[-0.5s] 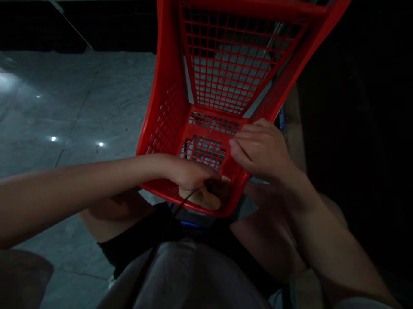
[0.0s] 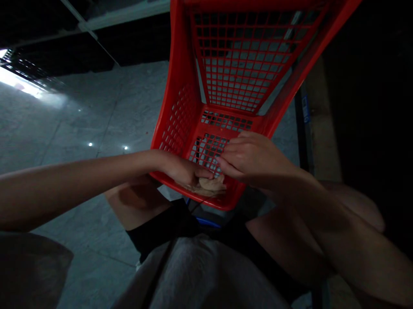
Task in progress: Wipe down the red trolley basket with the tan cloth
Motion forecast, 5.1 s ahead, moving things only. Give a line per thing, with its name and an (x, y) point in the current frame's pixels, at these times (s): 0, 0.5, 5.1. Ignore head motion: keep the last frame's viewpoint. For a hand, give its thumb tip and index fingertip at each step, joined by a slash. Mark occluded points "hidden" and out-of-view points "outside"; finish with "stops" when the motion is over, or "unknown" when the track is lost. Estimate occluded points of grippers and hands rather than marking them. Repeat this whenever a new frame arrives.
tan cloth: (210, 185) (204, 181) (190, 164)
red plastic shopping trolley: (226, 110) (229, 111) (235, 105)
left hand: (196, 189)/(208, 192) (200, 181)/(208, 187) (198, 167)/(201, 161)
right hand: (217, 158)/(227, 165) (217, 155)/(226, 161) (224, 149)/(231, 157)

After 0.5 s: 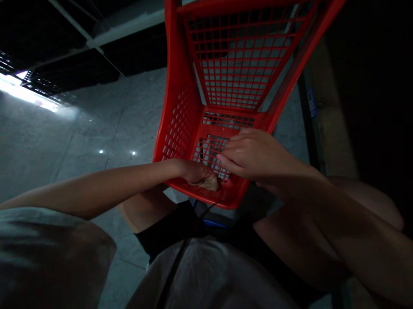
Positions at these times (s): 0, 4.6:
tan cloth: (208, 183) (194, 167)
left hand: (203, 183)/(212, 189) (202, 169)/(204, 163)
right hand: (218, 156)/(227, 162) (225, 150)/(232, 158)

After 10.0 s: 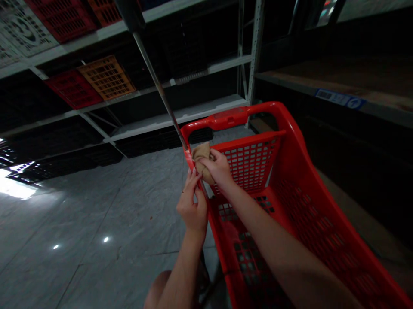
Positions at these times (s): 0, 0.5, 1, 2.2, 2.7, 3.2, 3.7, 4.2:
tan cloth: hidden (181, 141) (231, 137) (254, 130) (252, 153) (246, 160) (242, 187) (234, 153)
red plastic shopping trolley: (261, 202) (253, 197) (248, 208) (246, 205) (245, 210) (243, 205) (242, 205) (249, 209)
left hand: (194, 187)/(202, 173) (194, 186)/(201, 173) (212, 194)/(220, 193) (215, 186)/(219, 194) (212, 191)/(214, 200) (213, 192)/(216, 200) (215, 192)/(217, 200) (219, 192)/(218, 201)

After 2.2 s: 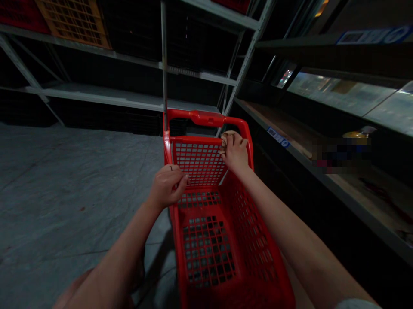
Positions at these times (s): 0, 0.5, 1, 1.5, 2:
tan cloth: (226, 141) (220, 159) (213, 164) (203, 188) (206, 155)
right hand: (226, 148)/(226, 137) (224, 162)/(221, 152) (218, 169)/(215, 160) (208, 189)/(202, 183) (208, 161)/(204, 153)

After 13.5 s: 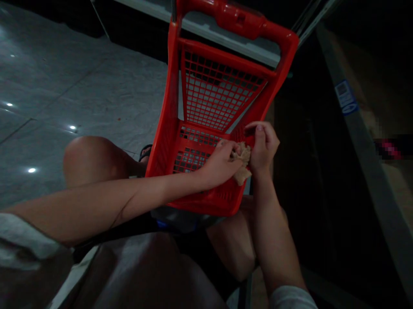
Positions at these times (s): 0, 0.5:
tan cloth: (242, 164) (226, 197)
left hand: (237, 164)/(238, 159) (225, 202)/(222, 204)

